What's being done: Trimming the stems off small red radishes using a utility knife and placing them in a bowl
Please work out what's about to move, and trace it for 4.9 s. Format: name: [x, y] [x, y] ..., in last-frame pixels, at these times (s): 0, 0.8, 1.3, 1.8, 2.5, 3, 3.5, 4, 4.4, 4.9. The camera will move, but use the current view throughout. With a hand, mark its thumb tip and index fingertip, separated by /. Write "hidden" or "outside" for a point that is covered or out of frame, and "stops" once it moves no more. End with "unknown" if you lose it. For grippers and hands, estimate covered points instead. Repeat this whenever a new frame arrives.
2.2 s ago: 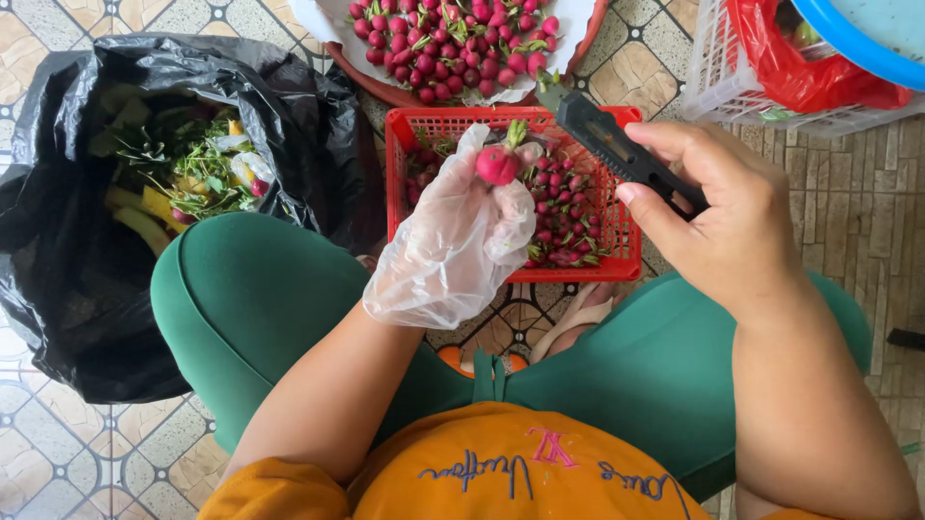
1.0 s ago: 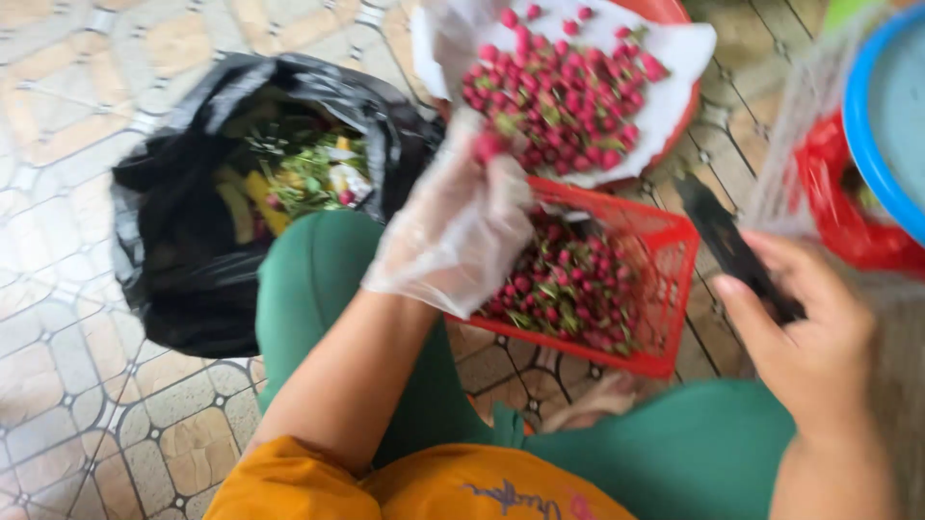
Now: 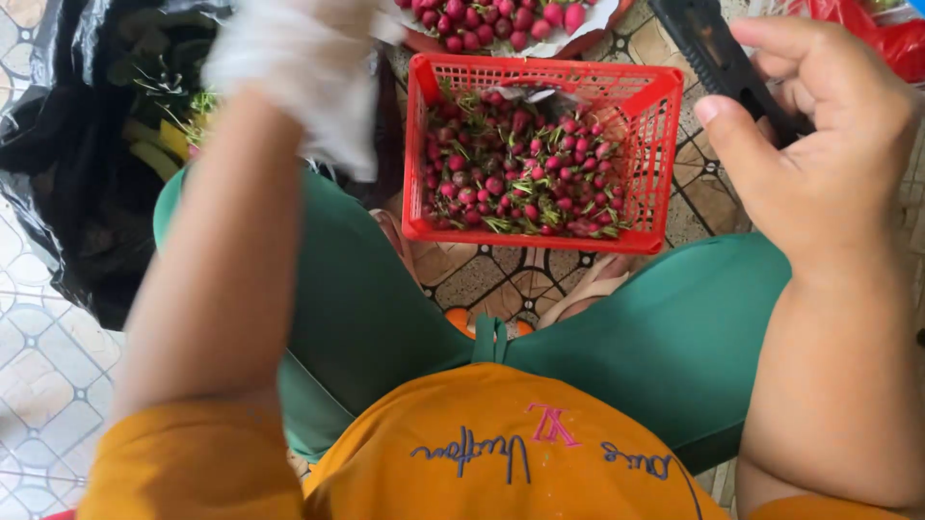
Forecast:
black utility knife: [711, 55] [890, 103] [874, 74] [860, 69] outside [676, 68] [602, 104] [594, 98] [586, 119] [599, 112]
small red radish with stem: hidden hidden hidden hidden [610, 123] [552, 118] [504, 79] [500, 75] [501, 82] [507, 86]
left hand: outside [556, 209]/[574, 209] [554, 226]/[561, 212] [571, 224]/[563, 206] [609, 105]/[608, 125] [539, 109]/[573, 94] [484, 86]/[487, 75] [482, 73]/[499, 64] [482, 73]/[499, 70] [497, 80]/[513, 82]
right hand: [713, 92]/[743, 29] [831, 86]/[846, 82] [836, 80]/[906, 134] [832, 74]/[889, 123] [816, 28]/[840, 27] [684, 116]/[702, 42] [617, 145]/[625, 85] [612, 139]/[619, 81] [621, 136]/[608, 107] [621, 138]/[618, 92]

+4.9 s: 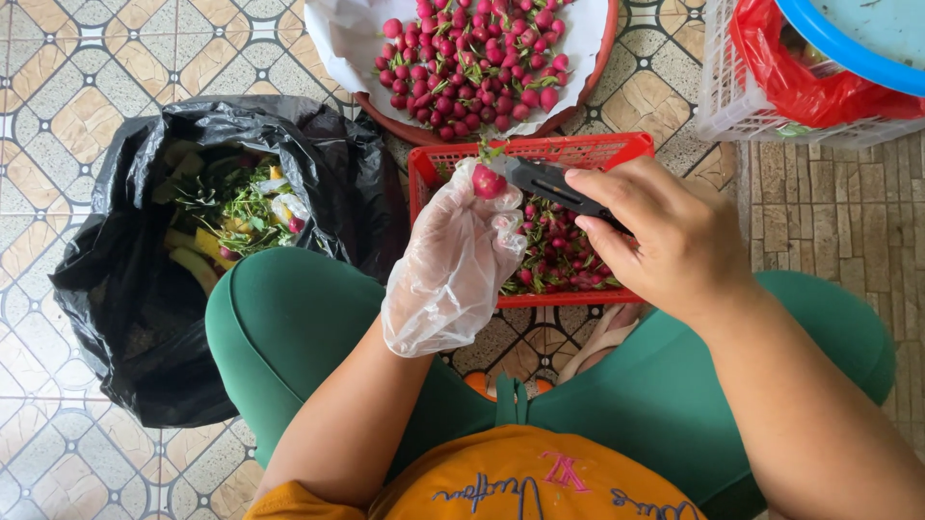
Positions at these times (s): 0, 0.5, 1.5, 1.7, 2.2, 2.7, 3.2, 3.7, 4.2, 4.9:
black utility knife: [567, 192] [563, 187] [604, 177] [604, 152] [574, 195] [581, 189] [584, 186] [570, 192] [574, 173] [590, 179]
left hand: [479, 176]/[493, 175] [476, 190]/[490, 156] [499, 193]/[492, 143] [516, 205]/[500, 153] [509, 196]/[479, 148] [498, 196]/[482, 149] [502, 197]/[487, 152] [509, 194]/[475, 152] [523, 210]/[487, 166] [466, 180]/[492, 132]
right hand: [590, 209]/[577, 177] [591, 205]/[579, 174] [628, 197]/[608, 170] [641, 185]/[623, 150] [602, 216]/[581, 181] [604, 208]/[586, 173] [607, 206]/[588, 171] [599, 211]/[577, 180] [603, 195]/[581, 162] [620, 201]/[606, 169]

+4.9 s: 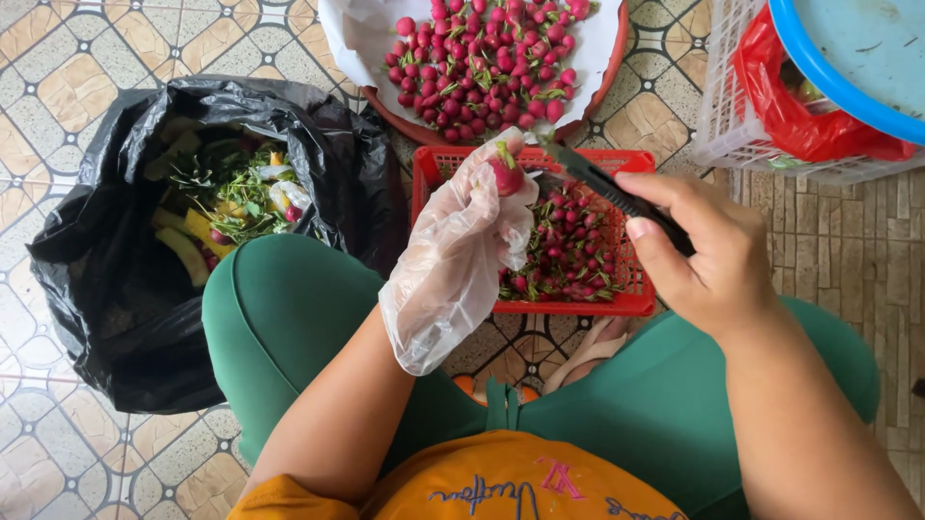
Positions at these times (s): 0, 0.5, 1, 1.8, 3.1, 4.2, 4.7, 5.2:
black utility knife: [613, 192] [597, 211] [609, 207] [577, 195] [743, 150] [867, 246] [919, 285] [920, 281]
small red radish with stem: [504, 173] [504, 176] [477, 175] [490, 181] hidden hidden hidden hidden
left hand: [495, 182]/[519, 138] [493, 178]/[511, 137] [464, 169]/[507, 149] [472, 181]/[502, 177] [419, 90]/[424, 126] [575, 257]/[576, 260] [554, 300]/[555, 293] [560, 288]/[556, 282]
right hand: [641, 216]/[629, 183] [625, 233]/[605, 198] [636, 229]/[619, 191] [599, 219]/[600, 190] [737, 170]/[762, 144] unknown

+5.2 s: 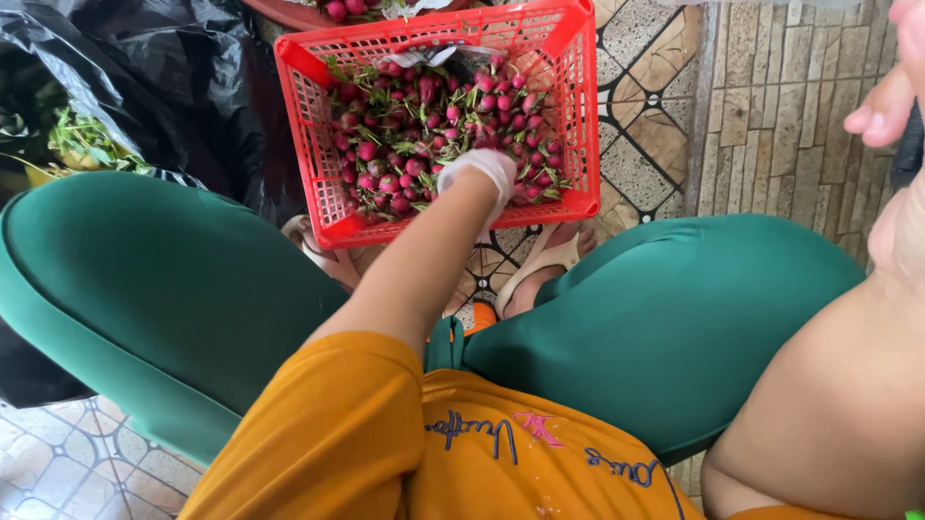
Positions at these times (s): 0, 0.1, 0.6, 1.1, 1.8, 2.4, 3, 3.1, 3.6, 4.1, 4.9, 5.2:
black utility knife: [911, 144] [909, 148] outside outside outside [466, 47] [486, 52] [492, 53] [493, 56] [485, 55] [443, 134] [447, 130]
red radish with long stem: hidden hidden hidden hidden hidden [358, 91] [359, 102] [346, 100] [342, 99] [334, 101] stops
left hand: [488, 195]/[486, 187] [489, 208]/[490, 195] [485, 208]/[492, 207] [497, 225]/[497, 217] [444, 111]/[453, 126] [345, 111]/[360, 77] [338, 84]/[365, 106] [309, 76]/[350, 106] [306, 79]/[344, 116] [322, 122]/[354, 63] [368, 118]/[340, 74] [369, 122]/[348, 82]
right hand: [907, 48]/[889, 16] [912, 33]/[890, 26] [882, 3]/[861, 1] outside outside [498, 130]/[505, 46] [510, 121]/[514, 38] [513, 120]/[518, 38] [515, 123]/[520, 40] [512, 125]/[514, 45] [463, 171]/[438, 118] [466, 163]/[440, 115]

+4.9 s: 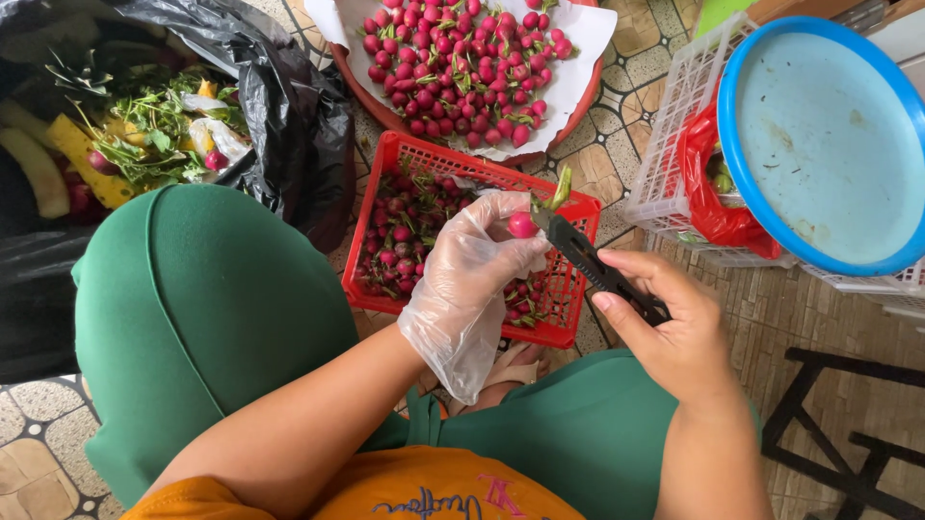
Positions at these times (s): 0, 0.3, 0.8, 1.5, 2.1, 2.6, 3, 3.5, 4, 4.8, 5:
black utility knife: [596, 267] [600, 267] [603, 261] [605, 258] [640, 236] [612, 257] [618, 258] [659, 245] [625, 260] [648, 241] [653, 236]
left hand: [556, 240]/[537, 206] [552, 242]/[534, 211] [551, 233]/[529, 206] [553, 230]/[535, 207] [552, 232]/[537, 200] [551, 230]/[538, 202] [548, 235]/[543, 212] [534, 239]/[543, 219] [534, 237]/[543, 220] [518, 209]/[547, 214] [506, 199]/[518, 233]
right hand: [596, 293]/[601, 258] [601, 289]/[603, 257] [607, 286]/[609, 251] [619, 285]/[613, 252] [644, 268]/[646, 230] [623, 280]/[619, 251] [629, 277]/[629, 249] [664, 276]/[673, 244] [640, 285]/[640, 252] [660, 272]/[664, 237] [663, 270]/[668, 236]

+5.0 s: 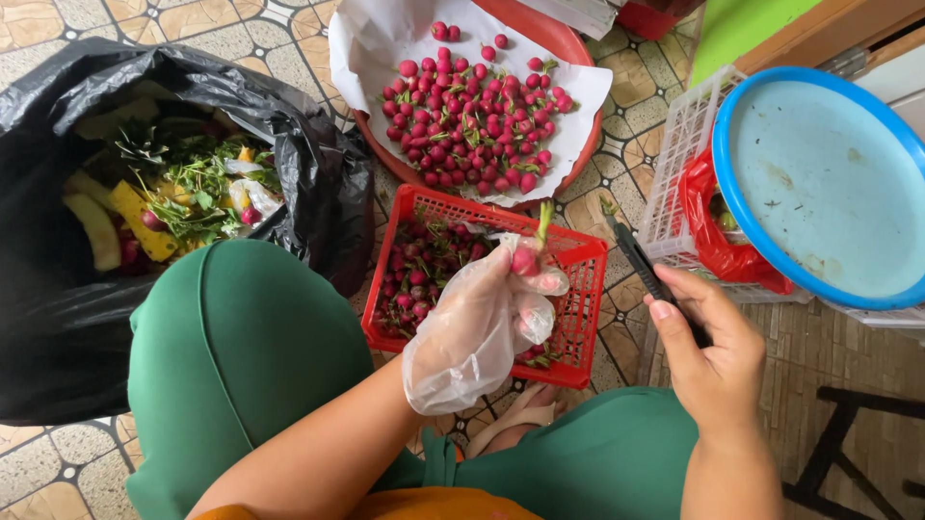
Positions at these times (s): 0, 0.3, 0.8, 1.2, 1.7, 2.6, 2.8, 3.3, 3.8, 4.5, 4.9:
black utility knife: [649, 274] [649, 275] [650, 279] [650, 277] [649, 278] [609, 297] [609, 297] [619, 288] [623, 277] [621, 277] [616, 293]
red radish with long stem: [525, 259] [525, 260] [544, 267] [537, 281] [529, 265] [514, 267] stops
left hand: [508, 244]/[521, 275] [502, 244]/[525, 271] [538, 275]/[541, 268] [559, 292]/[548, 275] [523, 261]/[539, 246] [543, 274]/[523, 252] [542, 271]/[525, 258] [540, 268]/[524, 258] [537, 265]/[518, 254] [552, 278]/[532, 261] [544, 274]/[527, 258]
right hand: [661, 305]/[663, 274] [661, 306]/[664, 274] [663, 309]/[665, 277] [662, 309]/[666, 278] [660, 309]/[664, 275] [624, 321]/[621, 291] [622, 320]/[620, 289] [630, 315]/[630, 283] [634, 306]/[634, 275] [636, 304]/[633, 274] [632, 317]/[629, 285]

